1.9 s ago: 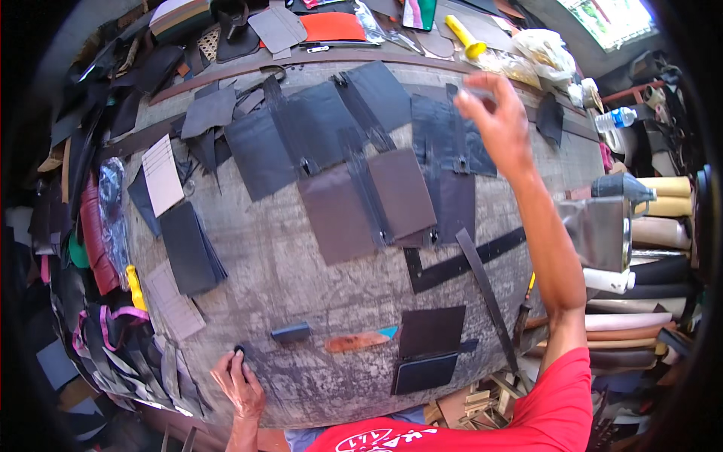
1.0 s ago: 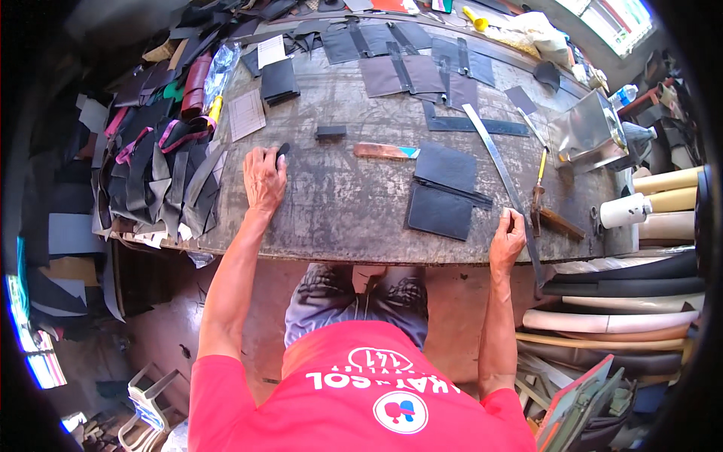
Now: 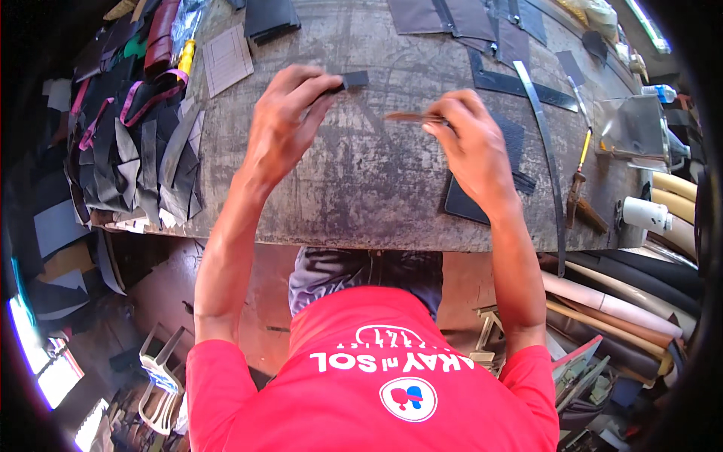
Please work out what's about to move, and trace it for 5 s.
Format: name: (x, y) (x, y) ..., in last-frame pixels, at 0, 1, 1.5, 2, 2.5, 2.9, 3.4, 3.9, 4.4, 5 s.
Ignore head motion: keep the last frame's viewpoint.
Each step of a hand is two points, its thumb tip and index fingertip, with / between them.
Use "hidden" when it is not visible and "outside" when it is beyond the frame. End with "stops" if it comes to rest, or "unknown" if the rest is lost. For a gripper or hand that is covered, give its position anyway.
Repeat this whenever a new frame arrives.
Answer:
knife with teal blade and brown handle: (416, 118) (390, 241) (391, 240) (393, 241) (400, 231) (389, 245) (388, 243) (394, 228) (391, 240) (398, 228)
small black leather strip: (337, 84) (348, 213) (349, 214) (350, 218) (347, 219) (344, 223) (347, 224) (342, 218) stops
left hand: (327, 104)/(338, 86) (338, 242)/(353, 211) (341, 244)/(351, 211) (340, 251)/(351, 216) (340, 251)/(352, 214) (341, 251)/(350, 217) (344, 254)/(352, 219) (330, 246)/(347, 216) stops
right hand: (431, 130)/(434, 122) (384, 244)/(375, 219) (384, 246)/(374, 215) (388, 250)/(375, 213) (385, 238)/(382, 212) (381, 250)/(371, 214) (383, 249)/(371, 214) (386, 241)/(377, 210) (384, 245)/(369, 212) (380, 230)/(374, 208)

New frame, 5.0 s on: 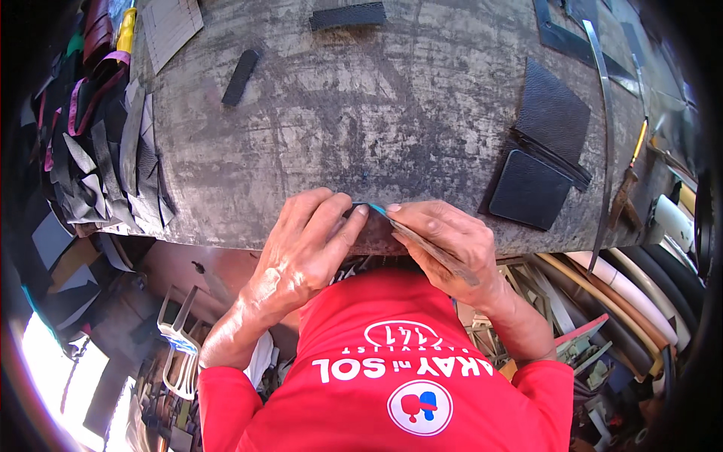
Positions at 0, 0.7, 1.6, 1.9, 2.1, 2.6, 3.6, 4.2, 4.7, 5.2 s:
knife with teal blade and brown handle: (427, 245) (413, 249) (390, 272) (392, 272) (396, 272) (418, 244) (407, 252) (413, 247) (418, 235) (406, 256)
left hand: (339, 248)/(356, 208) (339, 249)/(356, 211) (360, 245)/(364, 206) (360, 246)/(362, 206) (361, 247)/(364, 207) (349, 245)/(364, 210) (351, 249)/(361, 210) (334, 239)/(361, 212) (334, 243)/(355, 211) (362, 240)/(356, 214)
right hand: (401, 237)/(394, 212) (394, 232)/(384, 214) (383, 267)/(386, 231) (384, 267)/(387, 230) (386, 257)/(387, 230) (398, 238)/(399, 220) (390, 238)/(389, 220) (391, 235)/(389, 218) (388, 227)/(382, 210) (385, 245)/(389, 229)

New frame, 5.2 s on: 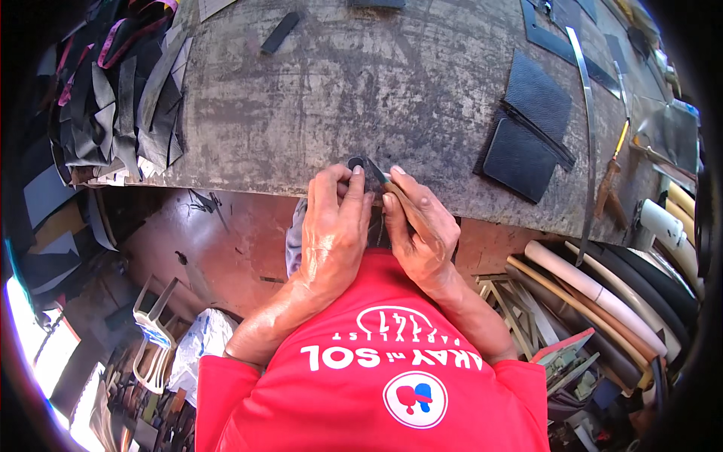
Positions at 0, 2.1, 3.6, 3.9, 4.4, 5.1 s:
knife with teal blade and brown handle: (407, 206) (402, 203) (407, 201) (405, 183) (450, 193) (441, 170)
small black leather strip: (352, 168) (355, 169) (338, 168) (339, 170) (295, 27) (288, 34)
left hand: (362, 198)/(360, 168) (362, 199)/(363, 167) (325, 194)/(353, 166) (321, 191)/(351, 173) (301, 45)/(299, 32) (328, 102)/(352, 73)
right hand: (386, 197)/(393, 175) (383, 192)/(384, 170) (386, 187)/(384, 169) (381, 175)/(380, 161) (432, 184)/(435, 166) (418, 170)/(419, 153)

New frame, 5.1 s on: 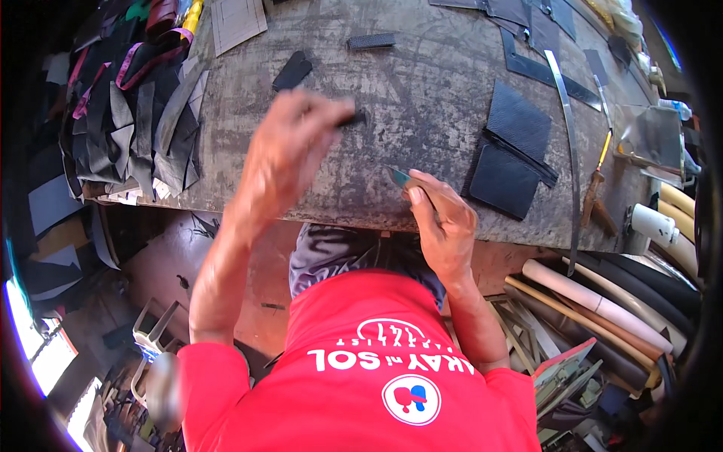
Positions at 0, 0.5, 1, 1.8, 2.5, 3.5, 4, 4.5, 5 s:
knife with teal blade and brown handle: (429, 194) (411, 234) (398, 241) (403, 242) (407, 228) (395, 242) (417, 214) (402, 236) (408, 237)
small black leather strip: (350, 119) (350, 197) (351, 197) (353, 201) (348, 207) (348, 211) (346, 201) (345, 203) (349, 206)
left hand: (328, 138)/(348, 112) (332, 224)/(355, 194) (334, 225)/(359, 195) (335, 232)/(358, 198) (335, 236)/(360, 200) (340, 240)/(360, 206) (325, 223)/(359, 199) (327, 229)/(352, 203) (329, 232)/(354, 205)
right hand: (409, 195)/(409, 181) (395, 231)/(398, 208) (392, 242)/(387, 204) (398, 247)/(387, 208) (394, 228)/(393, 201) (388, 247)/(379, 204) (398, 213)/(397, 190) (392, 242)/(380, 202) (395, 242)/(384, 205)

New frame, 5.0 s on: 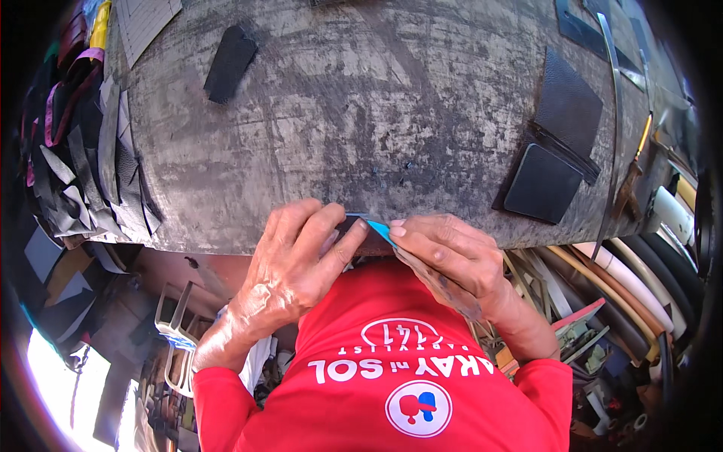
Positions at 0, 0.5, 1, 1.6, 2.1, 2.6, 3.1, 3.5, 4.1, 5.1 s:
knife with teal blade and brown handle: (427, 272) (424, 274) (426, 277) (427, 278) (422, 281) (426, 261) (398, 280) (400, 273) (417, 258) (418, 265)
left hand: (329, 256)/(356, 224) (332, 264)/(355, 229) (323, 257)/(356, 228) (331, 267)/(355, 234) (331, 265)/(356, 236) (358, 254)/(362, 219) (364, 250)/(362, 215) (364, 253)/(364, 215) (349, 257)/(362, 216) (351, 258)/(362, 216)
right hand: (411, 273)/(396, 233) (411, 277)/(390, 229) (406, 272)/(393, 233) (403, 265)/(394, 238) (399, 270)/(389, 235) (410, 263)/(415, 240) (386, 275)/(391, 241) (388, 254)/(387, 231) (398, 251)/(398, 233) (399, 256)/(396, 236)

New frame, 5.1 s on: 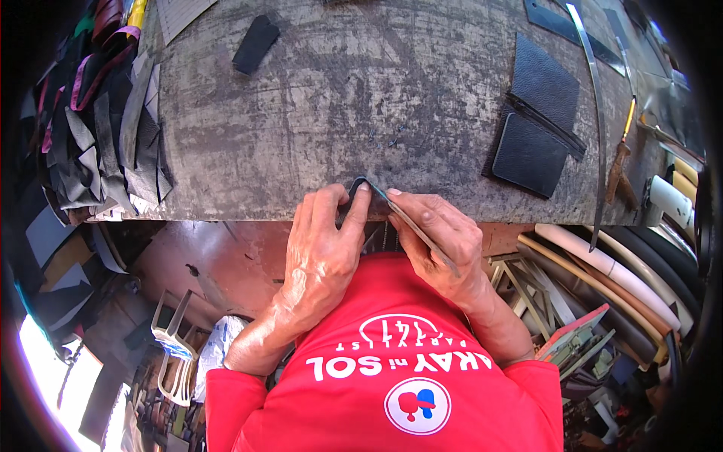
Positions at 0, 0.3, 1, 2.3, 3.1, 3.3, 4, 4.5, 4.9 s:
knife with teal blade and brown handle: (416, 228) (410, 211) (408, 227) (414, 215) (410, 220) (411, 225) (408, 225) (411, 200) (462, 215)
small black leather strip: (354, 190) (353, 187) (361, 188) (351, 196) (335, 189) (336, 191) (331, 186) (308, 149) (231, 55)
left hand: (351, 232)/(362, 186) (354, 226)/(359, 186) (371, 220)/(359, 187) (344, 228)/(359, 189) (319, 216)/(345, 184) (321, 219)/(348, 185) (318, 209)/(343, 186) (281, 174)/(302, 148) (258, 55)/(257, 41)
right hand: (397, 223)/(393, 196) (395, 207)/(394, 186) (390, 220)/(394, 195) (391, 203)/(389, 187) (391, 213)/(388, 196) (391, 217)/(388, 199) (385, 212)/(382, 196) (395, 200)/(395, 189) (448, 205)/(450, 189)

